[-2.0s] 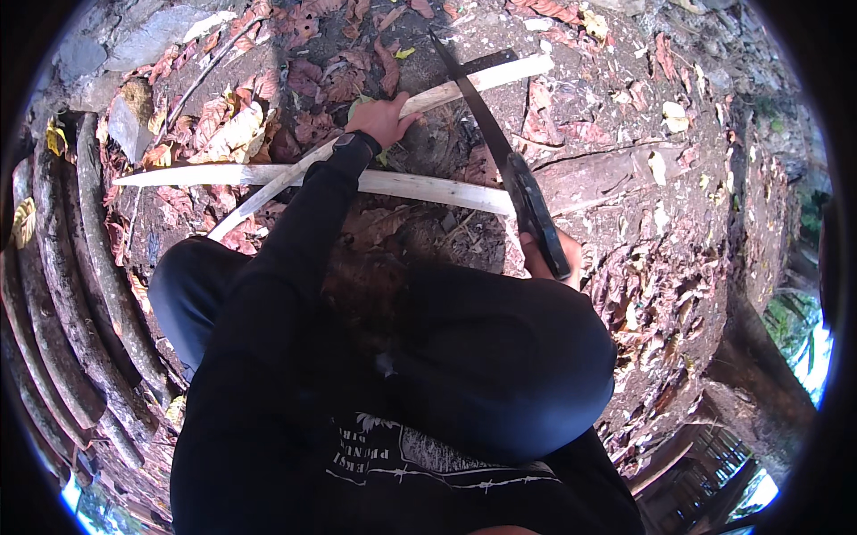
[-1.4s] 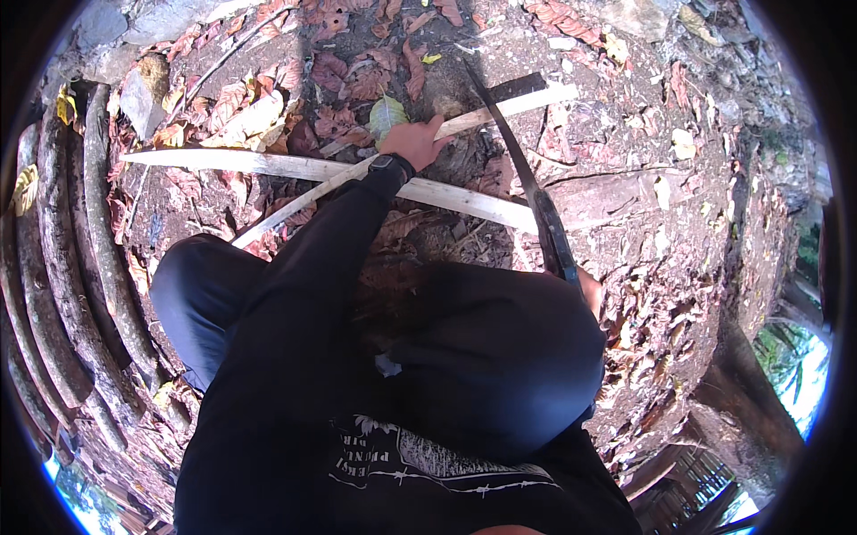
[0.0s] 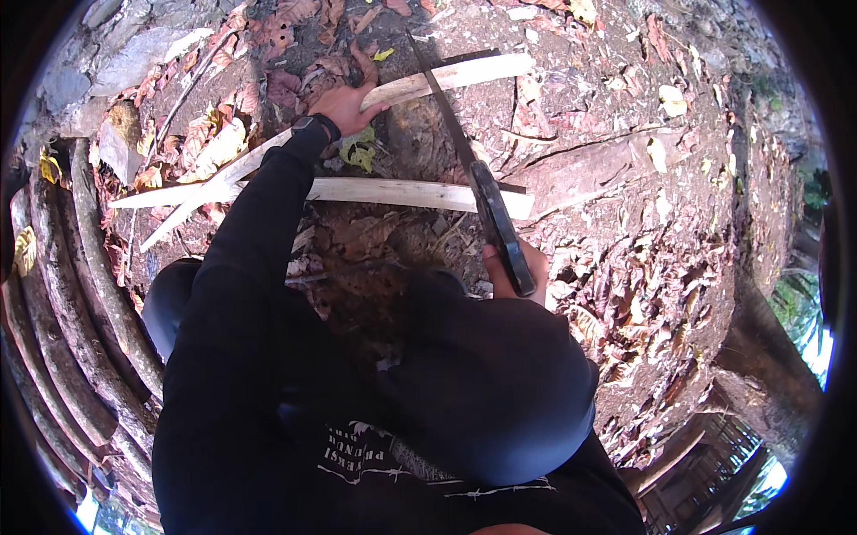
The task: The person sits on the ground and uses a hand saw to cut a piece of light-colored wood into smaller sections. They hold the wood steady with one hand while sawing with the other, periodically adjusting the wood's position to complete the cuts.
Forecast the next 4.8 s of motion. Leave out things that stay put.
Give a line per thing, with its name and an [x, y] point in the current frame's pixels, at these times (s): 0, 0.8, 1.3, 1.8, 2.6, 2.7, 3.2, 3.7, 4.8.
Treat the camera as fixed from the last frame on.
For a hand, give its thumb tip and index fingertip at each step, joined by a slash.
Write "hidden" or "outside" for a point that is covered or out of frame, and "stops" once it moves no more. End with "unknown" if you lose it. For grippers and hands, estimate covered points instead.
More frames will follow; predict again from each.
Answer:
hand saw with black handle: [475, 167] [490, 183] [500, 183] [464, 129] [472, 138] [473, 138] [474, 140] [485, 156] [464, 109]
long narrow pale wood strip: [321, 118] [328, 124] [335, 135] [330, 135] [329, 139] [326, 143] [344, 118] [346, 127] [353, 117]
left hand: [385, 106]/[376, 87] [394, 104]/[384, 85] [409, 116]/[398, 100] [400, 111]/[387, 99] [397, 116]/[372, 107] [394, 117]/[367, 113] [399, 110]/[374, 122] [410, 110]/[370, 129] [409, 111]/[375, 122]
right hand: [488, 245]/[490, 252] [509, 267]/[507, 260] [502, 240]/[504, 252] [482, 205]/[484, 213] [485, 209]/[486, 216] [485, 208]/[486, 213] [486, 209]/[483, 206] [502, 228]/[505, 234] [475, 172]/[477, 177]

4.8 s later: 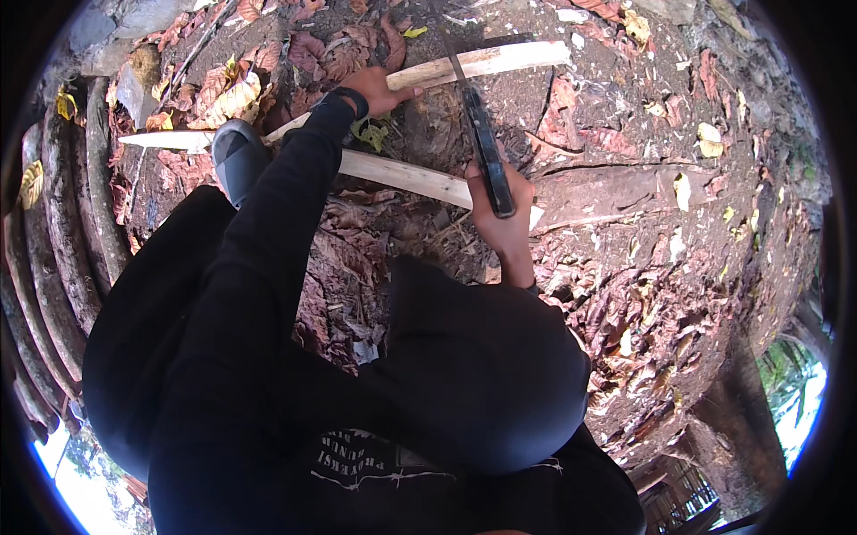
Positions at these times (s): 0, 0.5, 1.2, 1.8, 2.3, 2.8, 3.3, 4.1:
hand saw with black handle: [471, 100] [468, 99] [495, 187] [498, 186] [498, 190] [494, 185] [492, 181] [460, 83]
right hand: [473, 170]/[475, 176] [475, 169]/[478, 173] [496, 235]/[497, 244] [494, 249]/[497, 255] [504, 259]/[506, 265] [496, 237]/[497, 226] [498, 254]/[501, 261] [470, 154]/[474, 161]

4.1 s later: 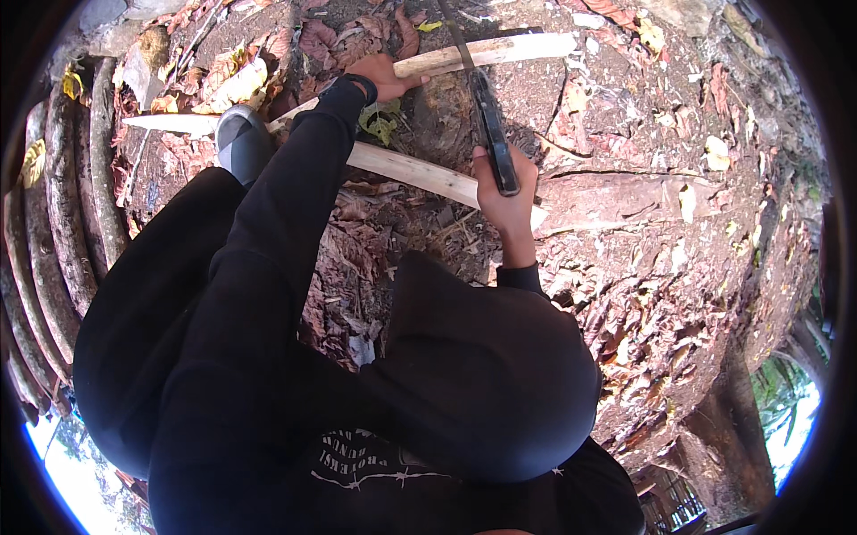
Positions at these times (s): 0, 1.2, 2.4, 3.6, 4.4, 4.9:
hand saw with black handle: [475, 80] [481, 121] [497, 189] [483, 128] [481, 144] [482, 146]
right hand: [481, 153]/[484, 159] [484, 201]/[484, 196] [496, 253]/[498, 255] [484, 203]/[489, 212] [487, 225]/[488, 230] [486, 226]/[488, 218]

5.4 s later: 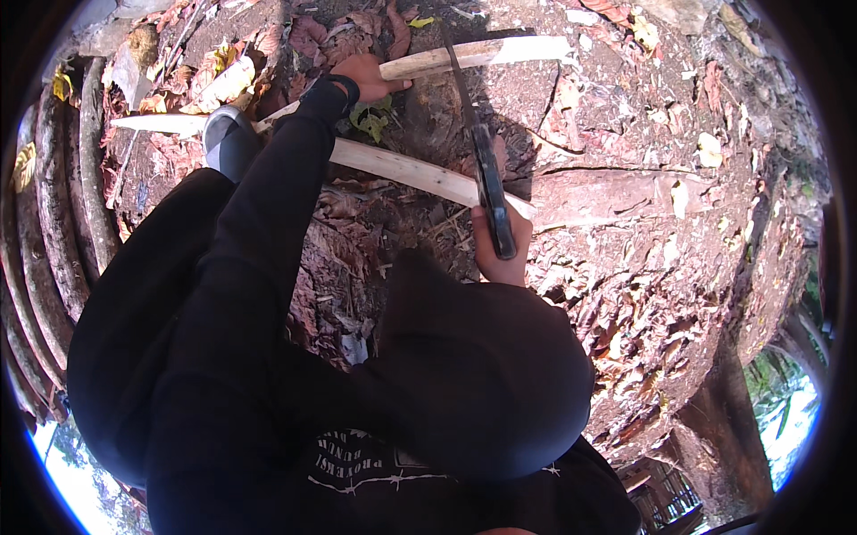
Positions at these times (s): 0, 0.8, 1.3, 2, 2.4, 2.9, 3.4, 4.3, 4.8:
hand saw with black handle: [477, 131] [491, 176] [490, 176] [478, 127] [498, 191] [489, 177] [489, 174] [485, 104] [478, 141]
long narrow pale wood strip: [348, 83] [350, 84] [354, 82] [351, 87] [358, 87] [356, 87] [354, 85] [364, 81] [297, 109]
left hand: [408, 86]/[376, 85] [408, 84]/[378, 75] [417, 84]/[382, 80] [419, 87]/[375, 88] [422, 88]/[383, 92] [423, 87]/[381, 91] [419, 87]/[378, 90] [427, 82]/[387, 81] [419, 85]/[379, 83]
right hand: [475, 211]/[476, 207] [491, 259]/[496, 253] [485, 258]/[491, 250] [480, 207]/[478, 201] [494, 241]/[494, 246] [486, 238]/[488, 237] [487, 235]/[488, 235] [483, 174]/[485, 175] [477, 216]/[479, 222]

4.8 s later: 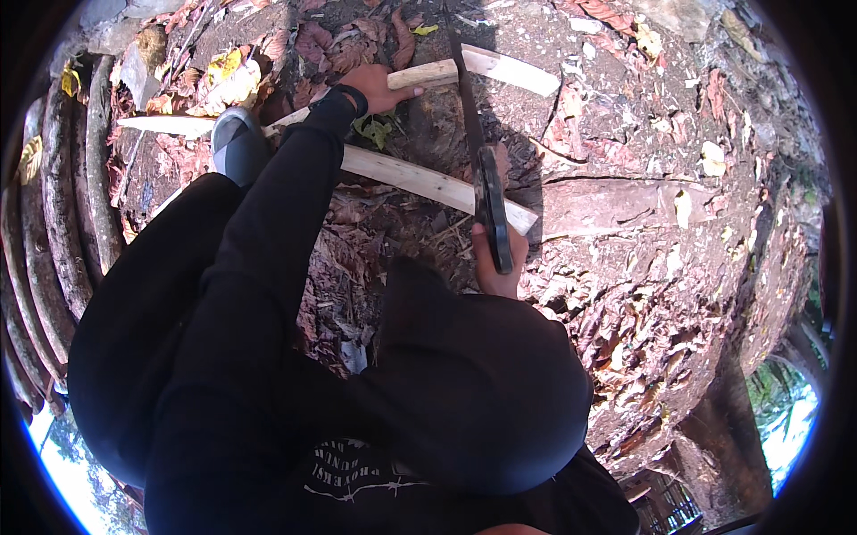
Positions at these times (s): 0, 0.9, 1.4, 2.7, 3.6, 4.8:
hand saw with black handle: [479, 150] [584, 148] [581, 166] [515, 127] [535, 144] [548, 145]
short pale wood offcut: [510, 70] [510, 70] [512, 60] [350, 66] [332, 64] outside
left hand: [422, 94]/[383, 92] [353, 109]/[346, 82] [455, 49]/[447, 36] [377, 133]/[382, 84] [385, 79]/[368, 66] [396, 100]/[383, 78]
right hand: [478, 224]/[480, 231] [567, 237]/[562, 247] [558, 254]/[551, 266] [532, 242]/[531, 247] [544, 254]/[530, 268] [548, 257]/[544, 267]

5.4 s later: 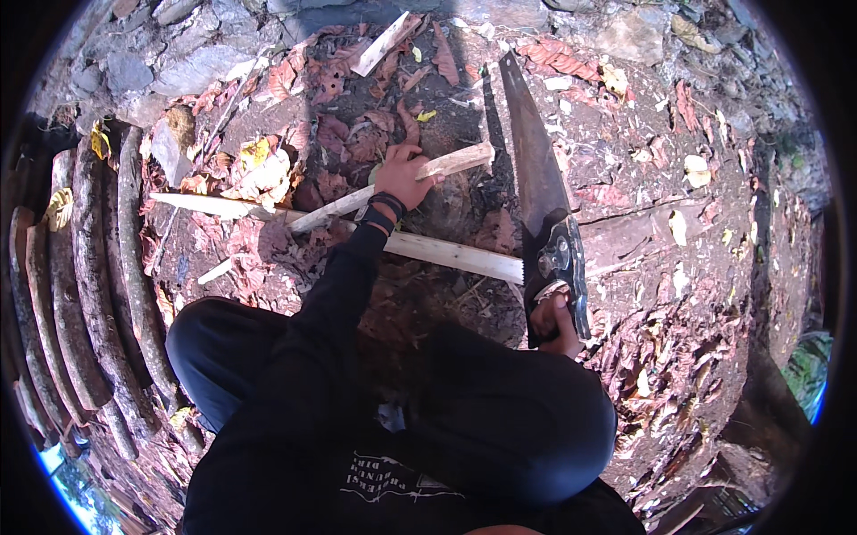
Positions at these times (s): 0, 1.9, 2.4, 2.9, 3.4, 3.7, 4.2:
hand saw with black handle: [544, 207] [525, 209] [500, 219] [500, 210] [505, 215] [495, 210] [495, 215]
long narrow pale wood strip: [348, 205] [349, 205] [367, 197] [374, 190] [382, 186] [380, 185] [386, 191]
left hand: [441, 179]/[427, 161] [417, 188]/[403, 177] [430, 185]/[416, 171] [446, 181]/[428, 161] [431, 183]/[415, 176] [439, 179]/[424, 175] [439, 185]/[422, 182]
right hand: [560, 296]/[554, 310] [535, 305]/[536, 308] [507, 300]/[509, 299] [504, 291]/[508, 297] [507, 292]/[509, 297] [502, 286]/[505, 291] [498, 290]/[503, 281]

